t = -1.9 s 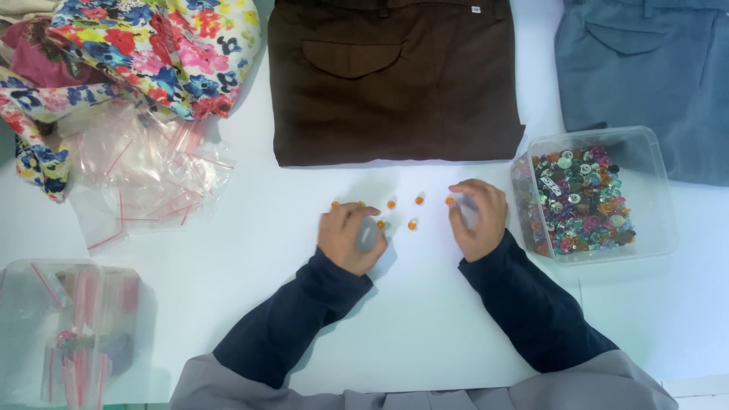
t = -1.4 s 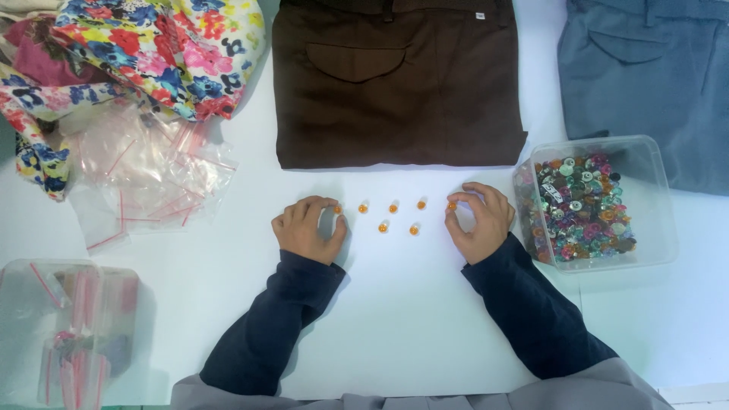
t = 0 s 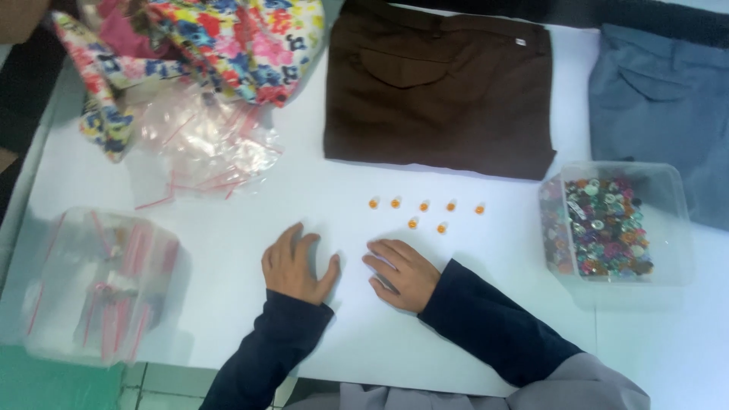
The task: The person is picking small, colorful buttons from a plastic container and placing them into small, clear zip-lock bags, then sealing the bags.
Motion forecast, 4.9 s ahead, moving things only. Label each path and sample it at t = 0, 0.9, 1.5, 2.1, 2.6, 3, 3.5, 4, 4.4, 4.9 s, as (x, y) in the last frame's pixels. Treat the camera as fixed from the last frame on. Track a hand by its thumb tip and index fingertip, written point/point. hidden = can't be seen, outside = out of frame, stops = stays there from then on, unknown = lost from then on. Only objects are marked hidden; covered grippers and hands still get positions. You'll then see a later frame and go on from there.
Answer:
small clear zip-lock bag: hidden (257, 169) (273, 178) (315, 224) (393, 250) (403, 247) (402, 237) (410, 232) (414, 257) (400, 249)
left hand: (336, 259)/(315, 240) (262, 192)/(246, 175) (275, 195)/(261, 168) (311, 222)/(310, 218) (396, 223)/(414, 232) (402, 233)/(425, 236) (400, 221)/(428, 215) (407, 236)/(432, 219) (388, 213)/(421, 228) (408, 234)/(429, 215)
right hand: (369, 279)/(362, 259) (268, 182)/(272, 161) (285, 177)/(283, 170) (329, 211)/(332, 205) (416, 231)/(420, 233) (423, 232)/(425, 235) (419, 226)/(425, 219) (434, 221)/(432, 224) (432, 223)/(427, 229) (426, 229)/(421, 231)

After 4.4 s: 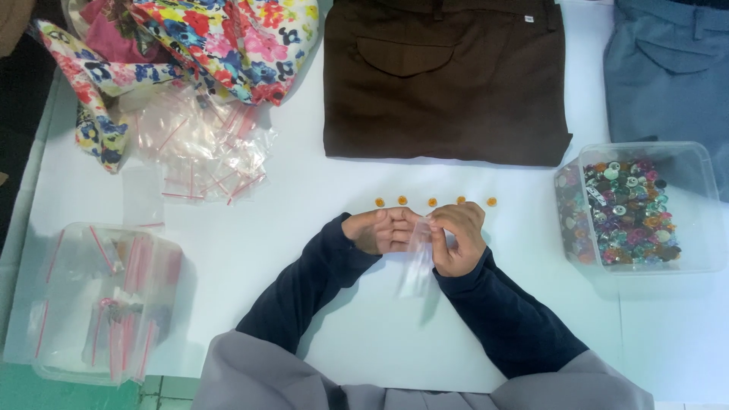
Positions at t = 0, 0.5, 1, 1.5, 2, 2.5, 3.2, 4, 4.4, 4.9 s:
orange button: (379, 203) (379, 203) (379, 203) (379, 203) (379, 203) (379, 203) (379, 203) (379, 203) (385, 218) (428, 234)
small clear zip-lock bag: (417, 255) (402, 247) (407, 255) (413, 262) (412, 259) (409, 263) (359, 204) (359, 205) (335, 192) (398, 223)
left hand: (388, 210)/(424, 223) (410, 231)/(431, 209) (412, 247)/(436, 226) (420, 254)/(437, 223) (412, 227)/(431, 217) (413, 233)/(434, 228) (378, 210)/(361, 182) (372, 215)/(348, 176) (350, 200)/(318, 162) (411, 231)/(402, 198)
right hand: (434, 219)/(429, 225) (428, 225)/(423, 227) (433, 239)/(426, 245) (436, 235)/(428, 243) (436, 244)/(421, 240) (432, 250)/(427, 250) (403, 220)/(395, 211) (411, 230)/(400, 211) (383, 233)/(378, 222) (423, 235)/(430, 234)

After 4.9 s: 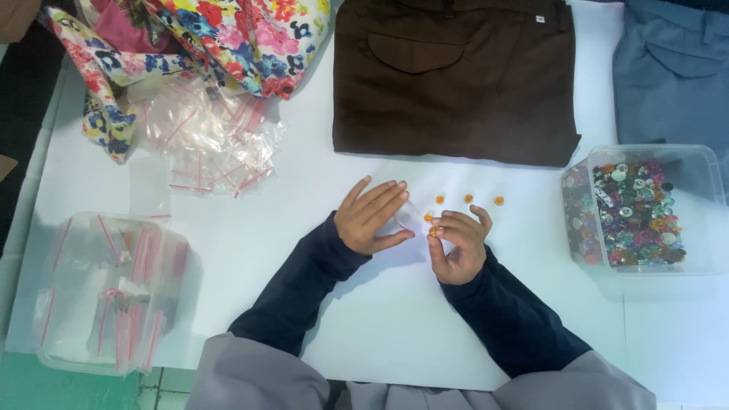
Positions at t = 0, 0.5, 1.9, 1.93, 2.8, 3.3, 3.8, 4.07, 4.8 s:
orange button: (433, 231) (383, 206) hidden hidden hidden hidden hidden hidden hidden
orange button: (440, 199) (440, 199) (440, 199) (440, 199) (440, 199) (440, 199) (438, 201) (443, 207) (458, 222)
orange button: (428, 218) (428, 218) (428, 218) (428, 218) (428, 218) (456, 229) hidden hidden hidden
small clear zip-lock bag: (404, 219) (384, 209) (386, 214) (386, 215) (404, 224) (424, 219) (396, 195) (406, 199) (379, 185)
left hand: (417, 228)/(410, 194) (385, 216)/(372, 171) (344, 200)/(369, 165) (344, 200)/(369, 166) (426, 230)/(418, 201) (434, 234)/(431, 196) (409, 209)/(386, 167) (419, 215)/(400, 172) (391, 198)/(365, 160)
right hand: (429, 232)/(436, 231) (421, 226)/(426, 208) (422, 218)/(428, 203) (424, 216)/(428, 202) (433, 217)/(435, 202) (448, 231)/(458, 231) (433, 220)/(428, 204) (443, 219)/(437, 215) (460, 228)/(449, 208)

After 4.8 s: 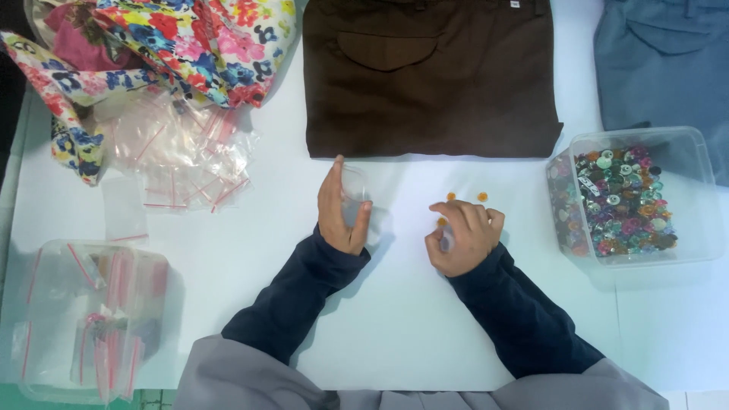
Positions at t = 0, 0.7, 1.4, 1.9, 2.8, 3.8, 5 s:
orange button: (451, 197) (451, 197) (445, 223) hidden hidden hidden hidden
small clear zip-lock bag: (355, 191) (419, 234) (409, 219) (403, 216) (436, 229) (421, 177) (415, 208)
left hand: (369, 203)/(339, 167) (425, 255)/(425, 210) (420, 240)/(409, 196) (410, 233)/(395, 188) (446, 243)/(442, 203) (408, 194)/(404, 181) (402, 193)/(401, 190)
right hand: (445, 227)/(431, 209) (426, 239)/(429, 234) (441, 227)/(449, 220) (463, 207)/(469, 190) (453, 226)/(454, 204) (453, 184)/(442, 173) (420, 205)/(419, 210)

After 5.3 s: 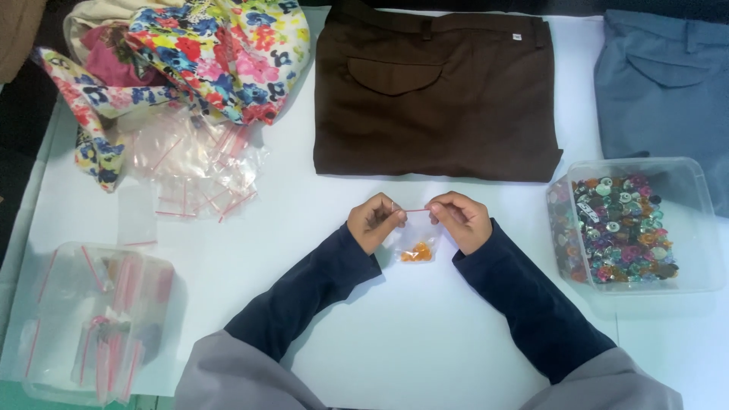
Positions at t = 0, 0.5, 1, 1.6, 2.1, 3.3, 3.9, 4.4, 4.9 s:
small clear zip-lock bag: (417, 235) (417, 235) (413, 241) (418, 245) (414, 240) (409, 257) (239, 321) (37, 276) (51, 305)
clear plastic container of zip-lock bags: (98, 321) (98, 321) (98, 321) (98, 321) (98, 321) (98, 321) (98, 321) (108, 313) (126, 291)
left hand: (403, 212)/(399, 217) (404, 216)/(401, 217) (406, 219)/(403, 216) (412, 225)/(412, 219) (405, 216)/(404, 219) (401, 237)/(394, 236) (228, 340)/(224, 341) (94, 349)/(23, 349) (76, 332)/(46, 305)
right hand: (433, 205)/(427, 210) (432, 204)/(433, 217) (422, 215)/(426, 217) (421, 219)/(420, 219) (429, 212)/(424, 213) (411, 235)/(407, 232) (251, 307)/(247, 304) (41, 253)/(26, 253) (55, 277)/(35, 280)

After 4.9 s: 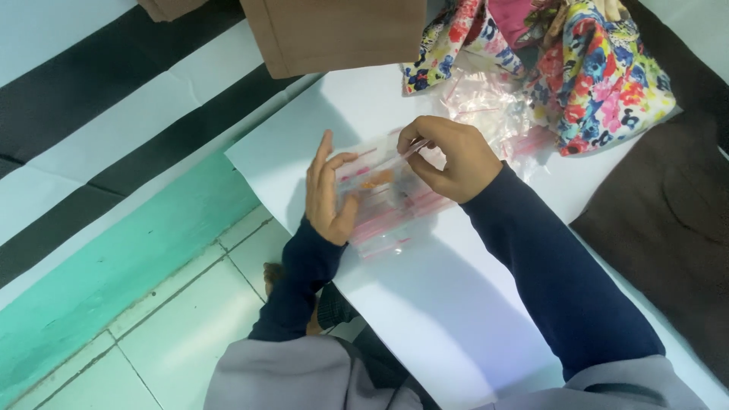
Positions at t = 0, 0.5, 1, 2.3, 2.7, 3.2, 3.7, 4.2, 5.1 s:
small clear zip-lock bag: (387, 170) (374, 170) (365, 176) (371, 161) (372, 160) (371, 160) (372, 165) (370, 162) hidden
clear plastic container of zip-lock bags: (393, 191) (404, 184) (408, 181) stops
bunch of filled zip-lock bags: (384, 224) (384, 224) (384, 224) (384, 224) (392, 216) (384, 212) (394, 208) (388, 196) (390, 212)
left hand: (353, 193)/(355, 157) (367, 187)/(363, 173) (354, 179)/(359, 171) (357, 178)/(360, 165) (357, 176)/(361, 166) (357, 177)/(363, 165) (357, 177)/(369, 165) (354, 180)/(367, 164) (351, 185)/(357, 165)
right hand: (408, 154)/(402, 146) (388, 163)/(383, 150) (401, 203)/(399, 178) (401, 246)/(394, 189) (383, 241)/(369, 194) (402, 205)/(392, 199) (408, 206)/(396, 193) (393, 195)/(388, 180) (389, 230)/(377, 165)

